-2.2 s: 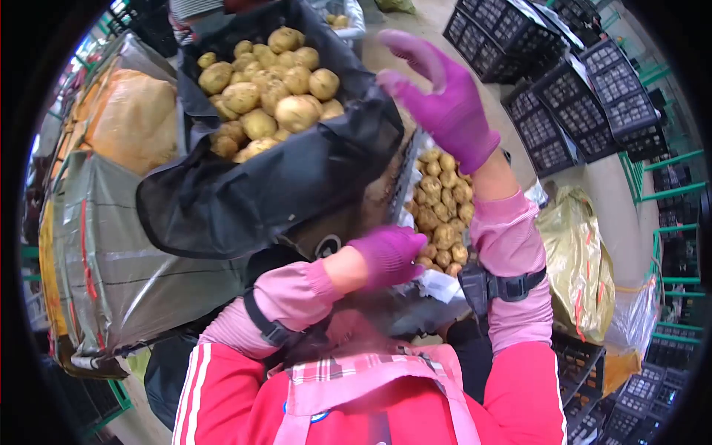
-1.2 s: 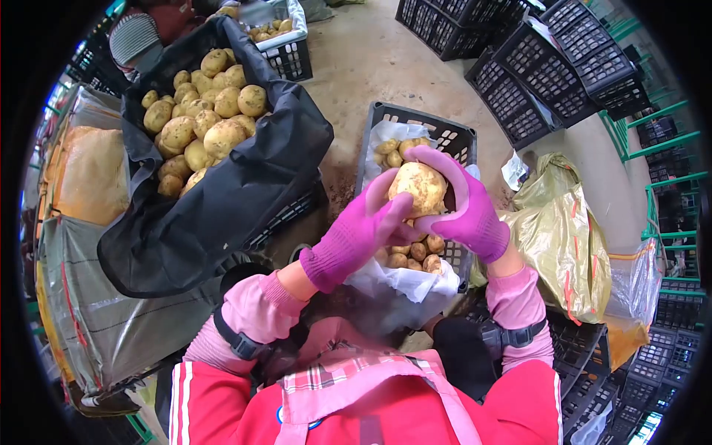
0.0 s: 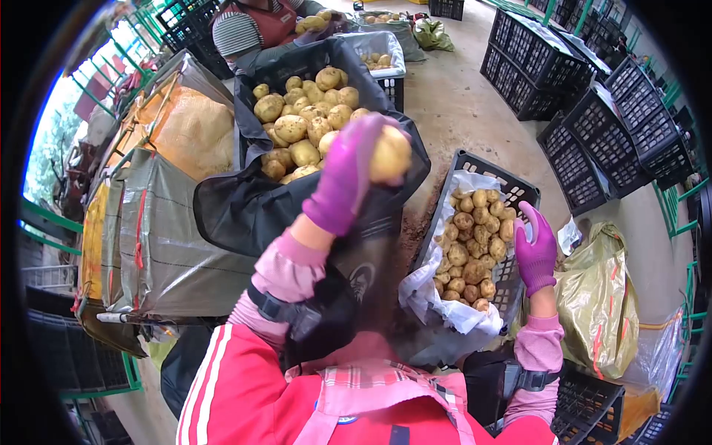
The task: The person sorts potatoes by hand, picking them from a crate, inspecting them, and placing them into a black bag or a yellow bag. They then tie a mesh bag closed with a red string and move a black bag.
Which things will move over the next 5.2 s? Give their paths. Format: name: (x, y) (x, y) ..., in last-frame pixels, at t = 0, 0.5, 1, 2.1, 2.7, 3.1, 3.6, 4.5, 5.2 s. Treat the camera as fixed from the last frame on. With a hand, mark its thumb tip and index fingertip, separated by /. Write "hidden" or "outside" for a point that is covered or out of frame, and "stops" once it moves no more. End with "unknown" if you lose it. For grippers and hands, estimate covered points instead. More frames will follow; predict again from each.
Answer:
speckled potato: (386, 154) (372, 139) (365, 131) stops
round blemished potato: hidden hidden hidden (416, 213) (422, 208) (407, 210) (431, 242) (579, 347) (592, 310)
left hand: (391, 137)/(397, 129) (413, 132)/(412, 105) (471, 265)/(479, 240) (384, 183)/(427, 192) (421, 246)/(403, 162) (413, 253)/(399, 162) (401, 222)/(440, 198) (596, 332)/(593, 304) (592, 291)/(585, 286)
right hand: (515, 222)/(521, 204) (530, 228)/(537, 218) (497, 236)/(511, 219) (400, 238)/(443, 184) (421, 248)/(450, 206) (434, 221)/(443, 183) (419, 269)/(465, 223) (571, 351)/(585, 337) (585, 312)/(606, 299)

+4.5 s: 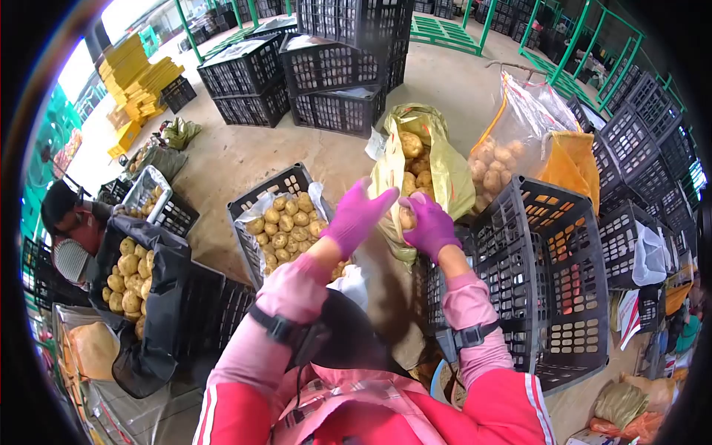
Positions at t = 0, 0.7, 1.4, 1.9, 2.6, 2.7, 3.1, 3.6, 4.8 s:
round blemished potato: (409, 215) (413, 177) hidden hidden hidden hidden hidden hidden hidden
oval dirt-spotted potato: hidden hidden hidden (263, 218) (209, 264) (200, 266) (185, 273) (193, 258) (188, 276)
yellow woven bag: (421, 172) (420, 169) (388, 180) stops
left hand: (389, 193)/(368, 182) (363, 176)/(359, 179) (238, 235)/(245, 233) (228, 257)/(223, 245) (193, 272)/(185, 262) (180, 276)/(178, 266) (153, 282)/(166, 270) (168, 268)/(171, 256) (186, 282)/(164, 270)
right hand: (406, 226)/(404, 204) (408, 186)/(416, 157) (305, 237)/(308, 224) (259, 221)/(253, 203) (196, 248)/(199, 249) (184, 248)/(189, 253) (167, 279)/(171, 261) (174, 255)/(181, 246) (168, 283)/(168, 265)

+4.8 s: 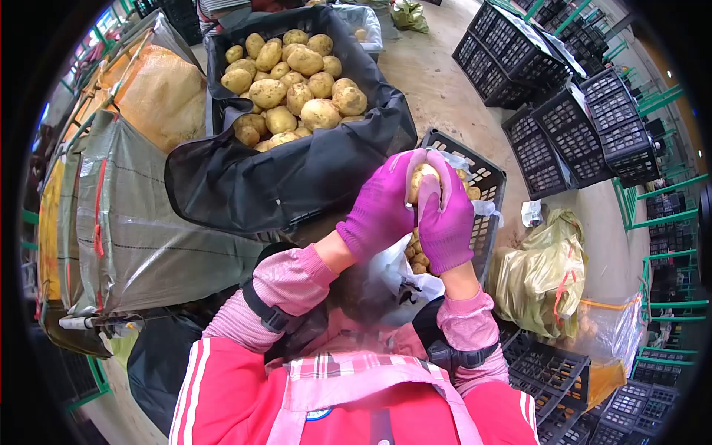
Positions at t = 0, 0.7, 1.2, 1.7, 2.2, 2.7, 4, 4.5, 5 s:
oval dirt-spotted potato: (424, 184) (419, 175) (414, 180) (363, 104) (355, 111) stops
large round yellow potato: hidden hidden hidden hidden hidden hidden (457, 203) (427, 198) (419, 215)
left hand: (429, 194)/(422, 153) (418, 191)/(420, 137) (409, 195)/(407, 139) (230, 130)/(207, 104) (208, 155)/(202, 155) (403, 206)/(420, 185) (454, 205)/(443, 171) (418, 174)/(436, 179) (435, 212)/(432, 168)
right hand: (424, 177)/(433, 156) (435, 197)/(437, 154) (427, 199)/(428, 158) (353, 114)/(372, 76) (361, 113)/(360, 109) (444, 225)/(450, 222) (463, 211)/(467, 184) (418, 231)/(431, 200) (430, 200)/(431, 169)

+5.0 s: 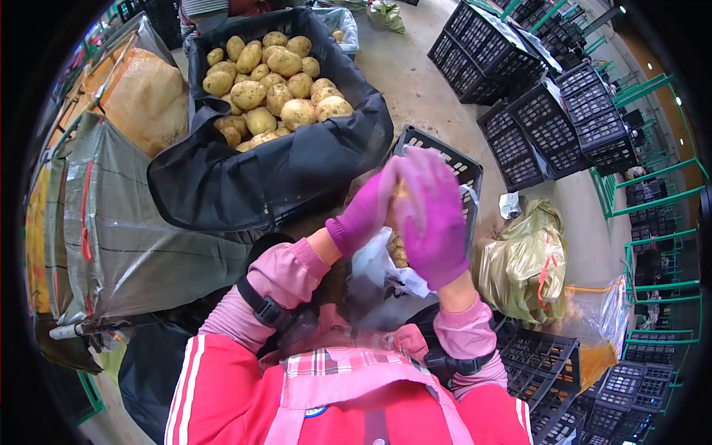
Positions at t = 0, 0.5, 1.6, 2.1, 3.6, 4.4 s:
large round yellow potato: (402, 200) (414, 183) (250, 115) stops
oblong dirt-streaked potato: hidden hidden hidden hidden (426, 210) (395, 201)
left hand: (415, 202)/(411, 160) (389, 163)/(411, 145) (177, 141)/(176, 139) (333, 181)/(343, 152) (428, 189)/(425, 180) (381, 160)/(419, 173)
right hand: (411, 188)/(410, 159) (406, 208)/(422, 164) (259, 115)/(269, 95) (458, 158)/(463, 157) (413, 237)/(442, 184) (440, 159)/(442, 140)

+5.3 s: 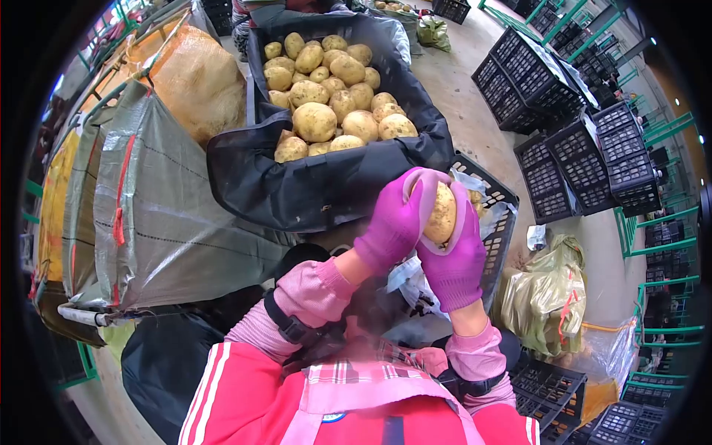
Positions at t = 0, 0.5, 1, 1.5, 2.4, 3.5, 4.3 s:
oblong dirt-streaked potato: (437, 211) (336, 110) (274, 116) (282, 119) stops
medium yellow potato: hidden hidden hidden hidden (451, 208) (473, 211) (462, 200)
black fabric bag: (332, 180) (330, 188) (315, 193) (334, 183) stops
left hand: (433, 175)/(446, 185) (250, 116)/(238, 121) (209, 116)/(222, 122) (287, 137)/(286, 113) (465, 234)/(476, 205) (461, 200)/(464, 192) (456, 177)/(467, 174)
right hand: (417, 229)/(455, 185) (324, 130)/(350, 82) (268, 126)/(267, 101) (360, 101)/(368, 73) (444, 209)/(452, 201) (493, 191)/(480, 176) (445, 219)/(474, 180)

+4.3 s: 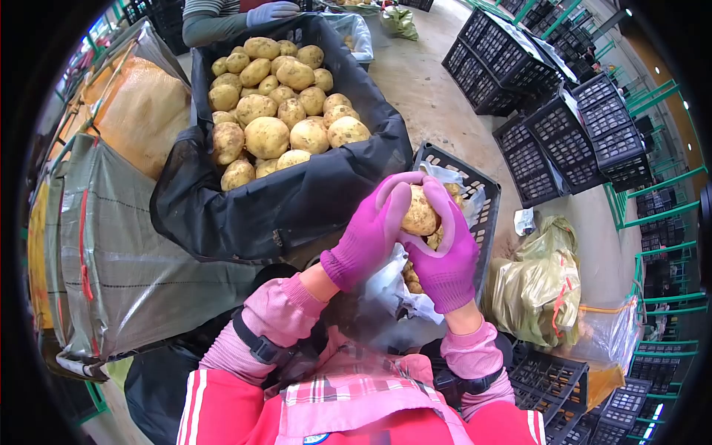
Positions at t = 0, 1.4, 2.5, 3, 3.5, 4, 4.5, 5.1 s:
medium yellow potato: (418, 210) (320, 79) hidden hidden hidden hidden hidden hidden
mud-patched potato: hidden hidden hidden (410, 228) (436, 223) (404, 205) (400, 221) (398, 228)
left hand: (406, 186)/(424, 178) (301, 188)/(318, 156) (363, 203)/(382, 180) (427, 187)/(424, 178) (450, 237)/(436, 197) (404, 230)/(398, 163) (394, 252)/(403, 178) (399, 259)/(402, 191)
right hand: (403, 233)/(430, 186) (333, 91)/(321, 69) (455, 188)/(457, 191) (420, 225)/(416, 222) (461, 217)/(449, 192) (427, 217)/(420, 187) (404, 245)/(432, 182) (428, 195)/(413, 194)

